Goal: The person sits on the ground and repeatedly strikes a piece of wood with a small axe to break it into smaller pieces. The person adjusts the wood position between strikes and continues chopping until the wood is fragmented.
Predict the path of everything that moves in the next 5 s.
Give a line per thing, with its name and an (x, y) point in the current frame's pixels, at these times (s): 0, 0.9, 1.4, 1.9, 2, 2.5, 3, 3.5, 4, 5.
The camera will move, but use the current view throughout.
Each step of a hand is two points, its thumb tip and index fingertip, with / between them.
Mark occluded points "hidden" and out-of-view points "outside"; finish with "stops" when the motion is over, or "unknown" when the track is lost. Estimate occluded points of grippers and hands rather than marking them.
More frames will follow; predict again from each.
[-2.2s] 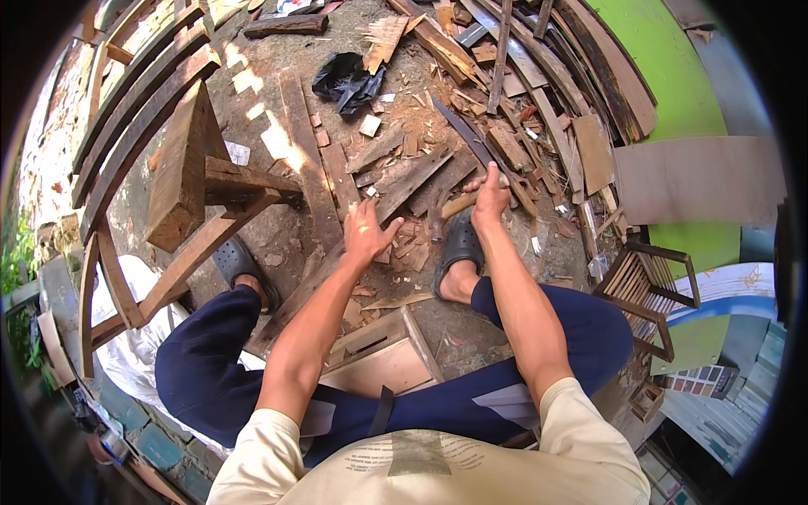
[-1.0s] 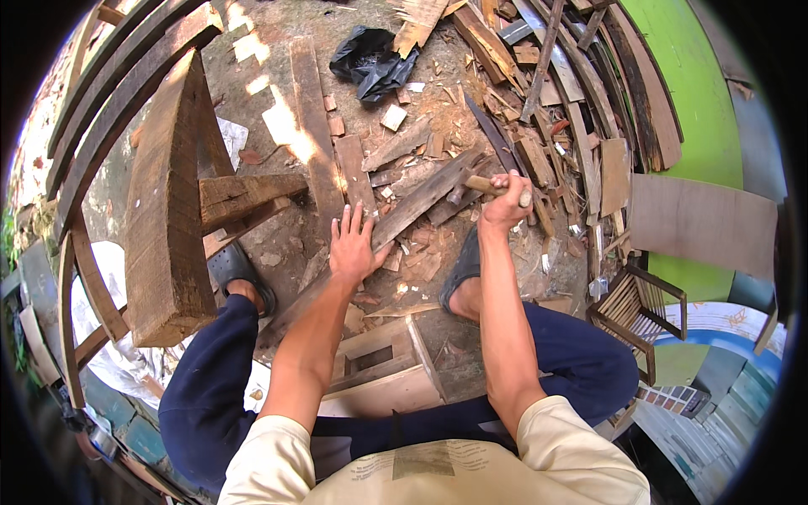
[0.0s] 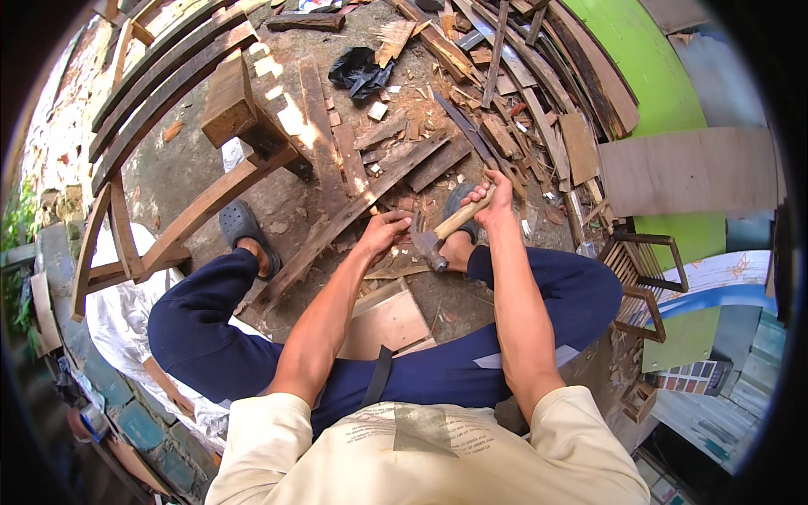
claw hammer with wooden handle: (453, 223) (497, 250) (486, 250) (439, 200) (432, 185) (418, 158) (408, 154) (367, 140) stops
long dark wooden plank: (346, 217) (361, 216) (357, 221) (366, 217) (367, 217) (366, 221) (364, 225) (371, 212) (369, 216) (369, 219)
left hand: (407, 218)/(411, 215) (340, 236)/(333, 245) (339, 233)/(320, 223) (380, 252)/(353, 220) (381, 253)/(354, 221) (381, 259)/(357, 224) (381, 262)/(356, 226) (381, 262)/(352, 223) (370, 260)/(350, 223) (377, 271)/(351, 230)
right hand: (486, 170)/(489, 187) (533, 195)/(531, 223) (519, 194)/(515, 221) (457, 150)/(458, 167) (442, 142)/(442, 155) (404, 136)/(410, 148) (396, 130)/(403, 143) (365, 119)/(378, 130) (354, 118)/(363, 120) (362, 123)/(371, 129)

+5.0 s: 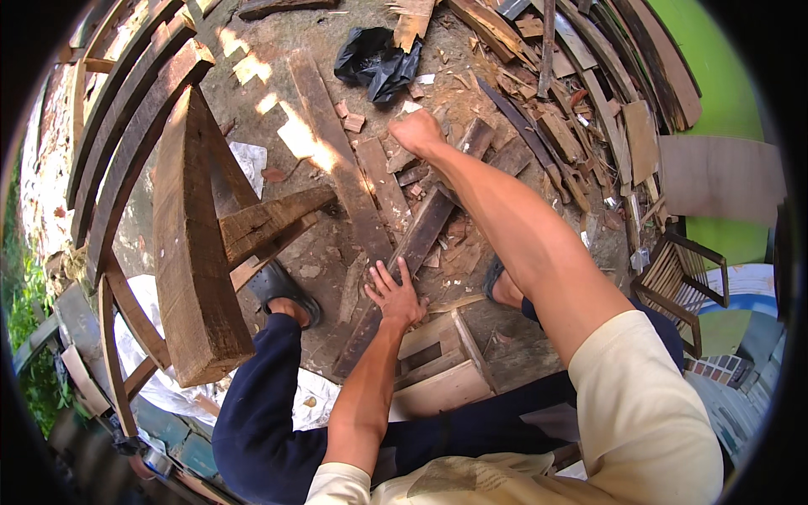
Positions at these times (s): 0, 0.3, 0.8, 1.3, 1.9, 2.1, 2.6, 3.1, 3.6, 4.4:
claw hammer with wooden handle: (408, 154) (413, 153) (502, 200) (475, 200) (468, 203) (471, 200) (464, 201) (474, 199) stops
long dark wooden plank: (414, 246) (422, 247) (414, 246) (417, 247) (415, 245) (412, 252) (399, 266) stops
left hand: (428, 302)/(394, 259) (431, 306)/(401, 260) (431, 302)/(397, 253) (433, 302)/(400, 254) (438, 293)/(404, 245) (440, 294)/(405, 247) (436, 213)/(448, 227) (482, 180)/(487, 179) (483, 181)/(493, 186) (480, 186)/(491, 187)
right hand: (394, 129)/(405, 131) (397, 124)/(405, 124) (510, 134)/(515, 150) (510, 156)/(507, 171) (484, 179)/(478, 187) (507, 167)/(485, 179) (512, 178)/(487, 180) (519, 113)/(498, 122) (475, 120)/(481, 112) (472, 119)/(486, 108)

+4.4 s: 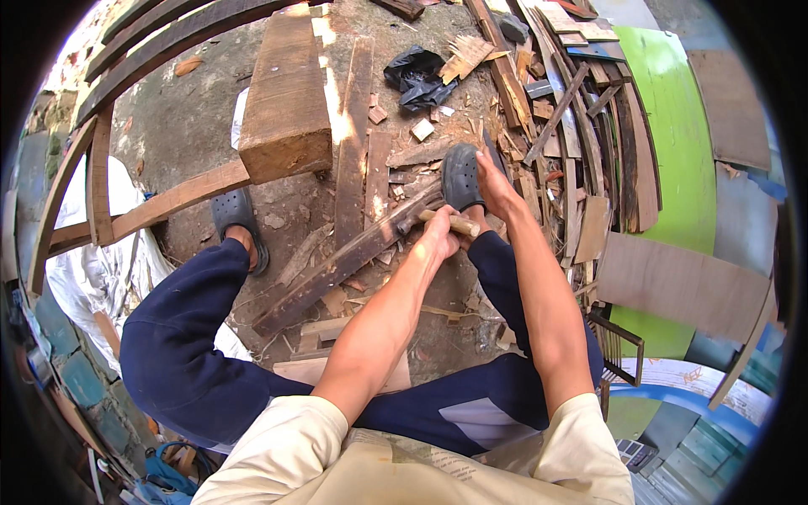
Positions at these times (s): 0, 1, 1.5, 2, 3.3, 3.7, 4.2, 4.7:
claw hammer with wooden handle: (441, 220) (389, 269) (385, 300) (385, 286) (457, 295) (438, 300) (413, 310) (412, 316)
long dark wooden plank: (361, 249) (361, 249) (361, 249) (361, 249) (371, 232) (368, 214) (384, 210) (396, 204)
left hand: (453, 209)/(461, 213) (403, 265)/(396, 267) (399, 303)/(394, 304) (399, 293)/(403, 295) (265, 291)/(272, 297) (257, 267)/(255, 258) (262, 255)/(267, 240) (290, 243)/(273, 238)
right hand: (477, 150)/(485, 151) (447, 216)/(451, 222) (413, 255)/(406, 251) (414, 263)/(424, 273) (463, 316)/(474, 302) (446, 322)/(456, 303) (430, 329)/(432, 313) (426, 338)/(427, 319)

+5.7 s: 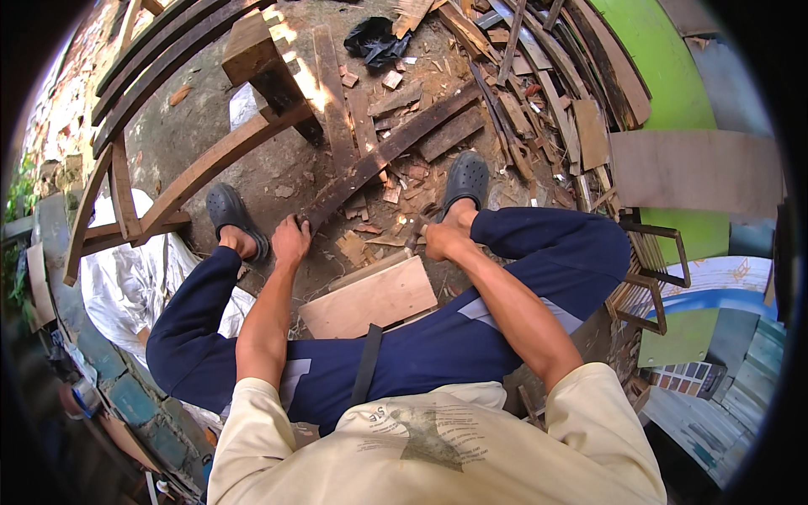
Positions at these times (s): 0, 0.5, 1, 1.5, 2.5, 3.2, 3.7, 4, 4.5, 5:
claw hammer with wooden handle: (425, 232) (437, 231) (422, 235) (423, 227) (422, 226) (420, 226) (462, 158) (442, 170) (451, 165) (464, 146)
long dark wooden plank: (383, 154) (383, 159) (367, 154) (388, 138) (381, 145) (389, 145) (400, 154) stops
left hand: (311, 224)/(293, 215) (347, 212)/(324, 186) (316, 207)/(310, 204) (383, 146)/(377, 136) (336, 169)/(311, 191) (358, 208)/(317, 195) (363, 217)/(329, 210) (361, 219)/(330, 214) (359, 220)/(329, 212) (356, 224)/(326, 216)
right hand: (438, 252)/(435, 250) (445, 251)/(447, 248) (434, 258)/(438, 251) (435, 247)/(432, 238) (431, 250)/(428, 242) (418, 241)/(421, 240) (454, 163)/(467, 156) (442, 178)/(441, 169) (449, 171)/(447, 168) (455, 152)/(460, 143)

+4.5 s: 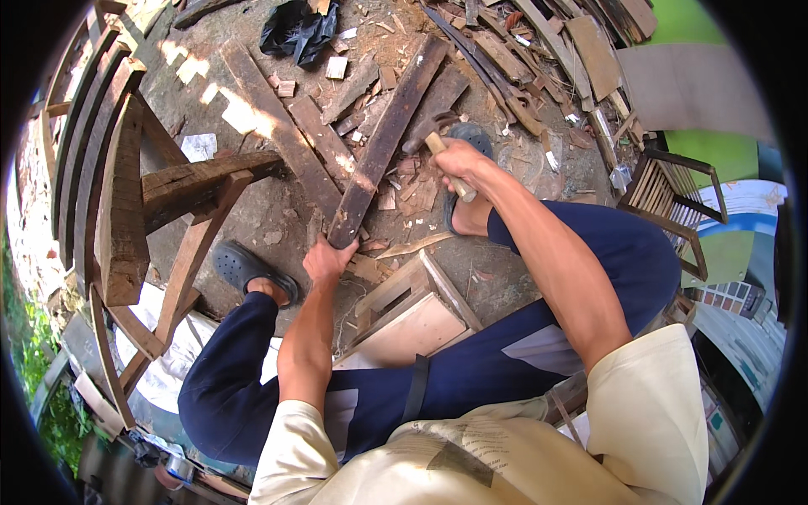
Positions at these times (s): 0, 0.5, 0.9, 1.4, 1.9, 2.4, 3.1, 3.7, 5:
claw hammer with wooden handle: (438, 149) (446, 121) (467, 131) (467, 131) (438, 179) (394, 260) (422, 187) (458, 165) (417, 173)
right hand: (437, 159)/(434, 153) (437, 135)/(441, 117) (452, 139)/(455, 130) (453, 138)/(461, 129) (430, 191)/(430, 180) (392, 269)/(389, 252) (415, 194)/(415, 180) (446, 172)/(453, 155) (413, 196)/(421, 170)

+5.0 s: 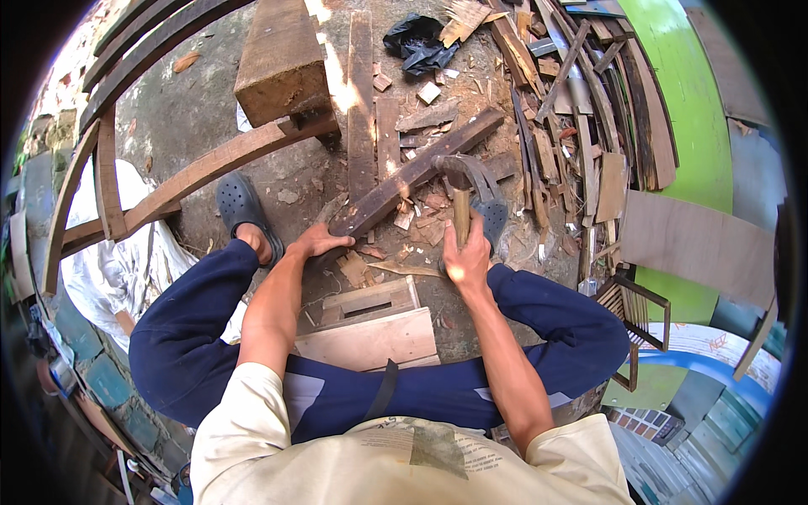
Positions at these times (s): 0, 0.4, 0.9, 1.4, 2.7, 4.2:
claw hammer with wooden handle: (461, 208) (452, 202) (496, 185) (515, 215) (499, 165) (443, 227)
long dark wooden plank: (417, 172) (401, 173) (402, 176) (413, 185) (407, 184) (400, 187)
left hand: (353, 243)/(337, 236) (351, 232)/(318, 211) (354, 233)/(335, 217) (371, 215)/(361, 193) stops
right hand: (450, 224)/(464, 208) (442, 217)/(455, 204) (479, 201)/(497, 187) (497, 232)/(513, 223) (478, 175)/(487, 183) (443, 230)/(456, 228)

